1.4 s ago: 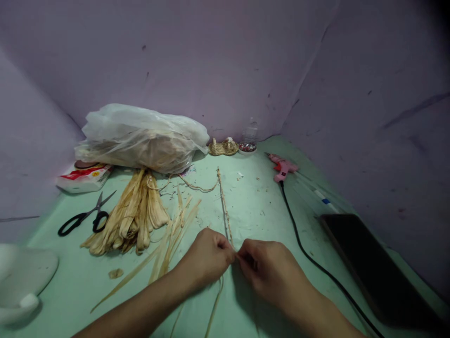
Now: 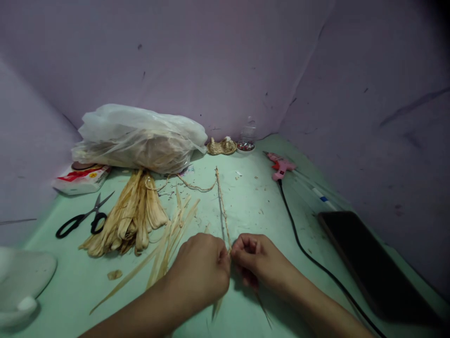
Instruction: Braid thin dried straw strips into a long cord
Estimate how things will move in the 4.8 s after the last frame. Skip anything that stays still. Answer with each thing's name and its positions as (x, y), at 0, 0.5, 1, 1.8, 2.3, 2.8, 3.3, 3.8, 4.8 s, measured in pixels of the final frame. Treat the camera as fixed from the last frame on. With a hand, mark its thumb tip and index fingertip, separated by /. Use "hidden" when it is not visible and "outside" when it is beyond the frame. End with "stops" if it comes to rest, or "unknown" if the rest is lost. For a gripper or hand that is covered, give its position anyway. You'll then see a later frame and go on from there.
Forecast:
left hand: (222, 258)/(223, 272) (239, 316)/(236, 305) (236, 262)/(242, 261) (231, 259)/(230, 268) (232, 263)/(235, 269) (229, 261)/(229, 271) (226, 259)/(223, 271) (230, 289)/(236, 283) (198, 231)/(195, 239)
right hand: (231, 255)/(235, 259) (229, 254)/(235, 259) (228, 252)/(235, 256) (245, 271)/(244, 281) (248, 314)/(260, 325) (230, 262)/(227, 269) (231, 255)/(236, 263) (232, 258)/(236, 266) (229, 258)/(237, 267)

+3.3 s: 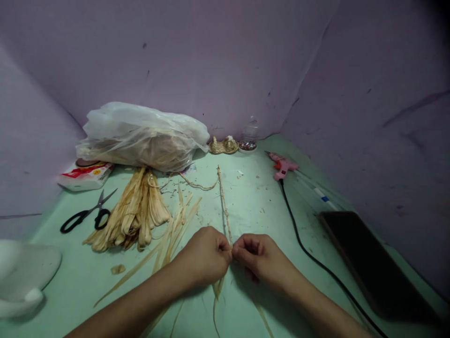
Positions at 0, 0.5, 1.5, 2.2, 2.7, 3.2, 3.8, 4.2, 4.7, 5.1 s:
thin straw strip: (200, 249) (200, 249) (200, 249) (200, 249) (182, 279) (141, 197) (214, 289) (215, 295) (228, 296) (231, 297)
left hand: (228, 256)/(225, 267) (231, 285)/(237, 280) (201, 227)/(197, 236) (206, 225)/(202, 229) (208, 226)/(205, 229) (160, 202)/(159, 199) (232, 249)/(231, 252) (237, 249)/(230, 257) (230, 255)/(229, 256) (232, 254)/(231, 257)

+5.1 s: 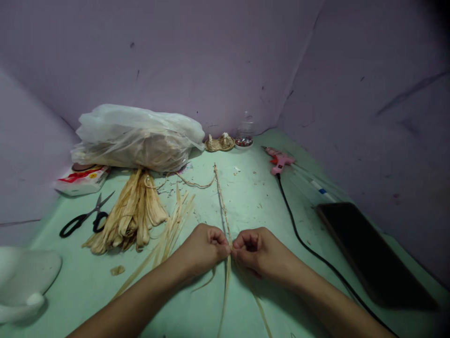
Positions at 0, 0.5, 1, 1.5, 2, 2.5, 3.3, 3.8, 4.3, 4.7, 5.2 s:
right hand: (233, 254)/(237, 259) (233, 253)/(237, 259) (236, 254)/(238, 262) (239, 280)/(234, 284) (244, 238)/(244, 248) (237, 254)/(234, 255) (231, 249)/(238, 259) (235, 253)/(238, 269) (231, 251)/(234, 264) (233, 248)/(239, 263) (235, 256)/(237, 272)

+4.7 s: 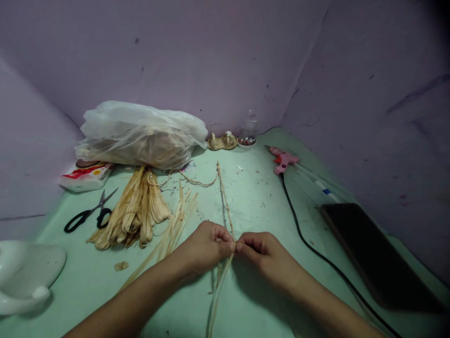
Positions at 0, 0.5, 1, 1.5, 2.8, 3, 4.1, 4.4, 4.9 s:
left hand: (236, 249)/(232, 251) (233, 251)/(233, 256) (232, 252)/(234, 258) (233, 250)/(230, 255) (235, 250)/(233, 257) (228, 252)/(230, 259) (235, 253)/(234, 261) (232, 250)/(233, 262) (230, 251)/(230, 260)
right hand: (236, 246)/(243, 261) (238, 254)/(241, 270) (239, 254)/(240, 268) (235, 248)/(240, 259) (237, 248)/(234, 259) (241, 252)/(235, 259) (238, 328)/outside (240, 245)/(236, 240) (237, 250)/(242, 255)

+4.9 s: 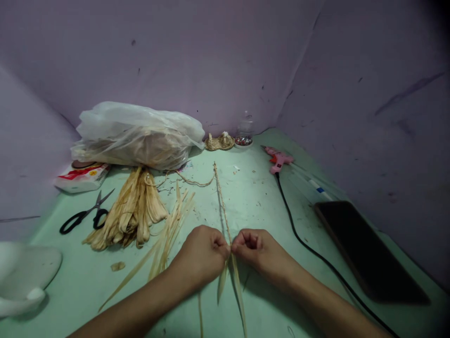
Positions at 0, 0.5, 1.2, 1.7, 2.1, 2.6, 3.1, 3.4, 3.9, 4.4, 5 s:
long flat straw strip: hidden (162, 286) (162, 286) (162, 286) (162, 286) (162, 286) (162, 286) (162, 286) (162, 286) (162, 286) (165, 296)
left hand: (226, 249)/(226, 258) (233, 297)/(234, 282) (239, 251)/(241, 248) (230, 251)/(225, 262) (227, 254)/(224, 263) (231, 254)/(230, 261) (233, 255)/(229, 261) (226, 257)/(226, 265) (231, 275)/(227, 287) (174, 236)/(165, 245) (206, 250)/(205, 258)
right hand: (233, 248)/(238, 253) (229, 250)/(234, 255) (229, 244)/(236, 252) (237, 251)/(236, 257) (243, 257)/(240, 266) (241, 297)/(242, 309) (230, 251)/(230, 252) (233, 252)/(237, 253) (233, 254)/(235, 255) (231, 245)/(239, 259) (231, 244)/(239, 260)

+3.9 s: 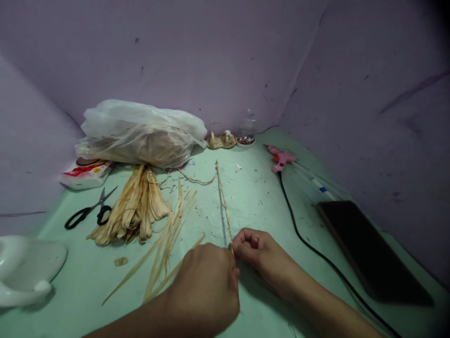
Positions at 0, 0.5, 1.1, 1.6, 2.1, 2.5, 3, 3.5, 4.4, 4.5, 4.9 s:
long flat straw strip: (167, 279) (167, 279) (168, 290) (199, 296) (200, 295) (200, 294) (198, 293) (199, 292) (203, 298) (206, 297) (206, 302)
left hand: (233, 272)/(228, 283) (177, 233)/(167, 241) (208, 247)/(207, 255) (227, 262)/(230, 257) (236, 256)/(233, 255) (238, 254)/(236, 255) (230, 261)/(226, 255) (235, 254)/(227, 250) (237, 249)/(231, 259) (238, 249)/(233, 257) (237, 252)/(240, 260)
right hand: (234, 252)/(237, 253) (233, 242)/(241, 256) (232, 242)/(241, 258) (233, 244)/(241, 257) (232, 245)/(238, 258) (235, 238)/(241, 258) (234, 244)/(242, 253) (234, 245)/(240, 252) (233, 246)/(235, 249) (236, 246)/(236, 248) (245, 252)/(244, 257)

